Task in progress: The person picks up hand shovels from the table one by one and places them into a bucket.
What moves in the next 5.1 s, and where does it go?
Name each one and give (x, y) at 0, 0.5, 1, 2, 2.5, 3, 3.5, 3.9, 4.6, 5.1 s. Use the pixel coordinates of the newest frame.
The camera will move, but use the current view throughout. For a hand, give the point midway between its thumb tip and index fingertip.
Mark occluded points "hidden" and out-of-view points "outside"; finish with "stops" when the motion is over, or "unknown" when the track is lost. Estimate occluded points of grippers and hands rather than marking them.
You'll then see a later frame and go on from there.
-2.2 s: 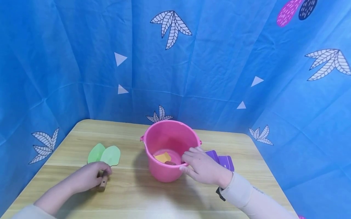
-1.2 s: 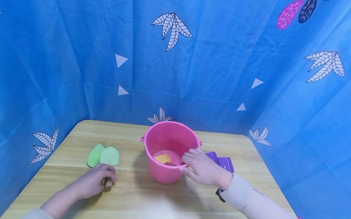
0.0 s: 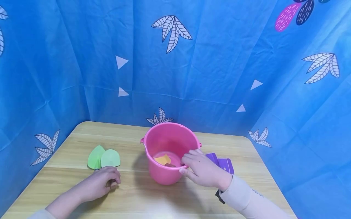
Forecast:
pale green shovel with wooden handle: (110, 164) (112, 163) (115, 160) (122, 157) (124, 157) (124, 158) (125, 157) (128, 156) (129, 152) (130, 148)
left hand: (111, 186) (116, 182) (121, 177) (122, 166) (123, 161) (124, 156) (123, 152) (124, 147) (124, 140) (123, 135)

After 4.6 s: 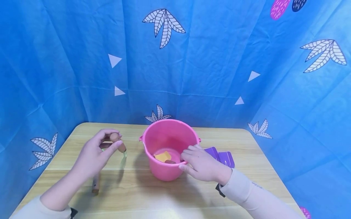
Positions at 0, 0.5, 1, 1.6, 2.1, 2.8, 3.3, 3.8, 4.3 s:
pale green shovel with wooden handle: (123, 151) (123, 147) (123, 142) (123, 133) (129, 125) (147, 129) (155, 134) (158, 139) (159, 146)
left hand: (117, 138) (115, 133) (114, 127) (111, 116) (114, 109) (134, 114) (144, 123) (151, 127) (159, 136)

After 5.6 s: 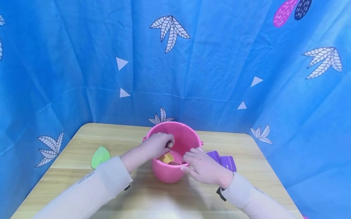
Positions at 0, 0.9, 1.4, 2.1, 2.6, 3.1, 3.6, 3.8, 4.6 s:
pale green shovel with wooden handle: (166, 150) (168, 157) (168, 159) stops
left hand: (169, 149) (169, 159) (171, 159) (170, 157) (167, 150) (154, 145) (142, 146) (135, 148) (110, 161)

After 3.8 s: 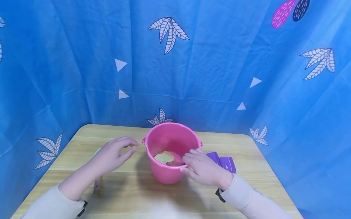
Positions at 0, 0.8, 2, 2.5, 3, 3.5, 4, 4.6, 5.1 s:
bright green pointed shovel with wooden handle: (98, 182) (98, 182) (98, 182) (101, 169) (102, 165) (104, 167) (109, 170) (118, 163) (126, 170)
left hand: (135, 148) (109, 161) (97, 183) (99, 189) (103, 186) (108, 181) (113, 173) (115, 161) (117, 158)

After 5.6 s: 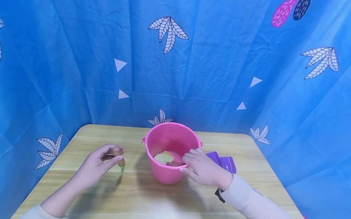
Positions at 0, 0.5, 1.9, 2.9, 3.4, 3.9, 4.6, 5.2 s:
bright green pointed shovel with wooden handle: (122, 165) (125, 158) (141, 127) (163, 138) (164, 147) (162, 150) (165, 154) (174, 156)
left hand: (118, 155) (120, 145) (131, 109) (159, 124) (165, 135) (165, 143) (169, 155) (169, 155)

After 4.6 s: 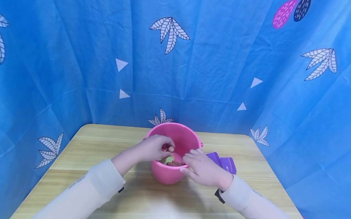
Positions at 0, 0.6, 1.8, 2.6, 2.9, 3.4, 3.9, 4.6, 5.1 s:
bright green pointed shovel with wooden handle: (166, 153) (175, 156) stops
left hand: (170, 154) (170, 154) (163, 163) (163, 169) stops
right hand: (180, 170) (175, 167) (175, 167) (176, 168) (179, 170) (190, 161) (211, 158) (227, 175) (234, 183)

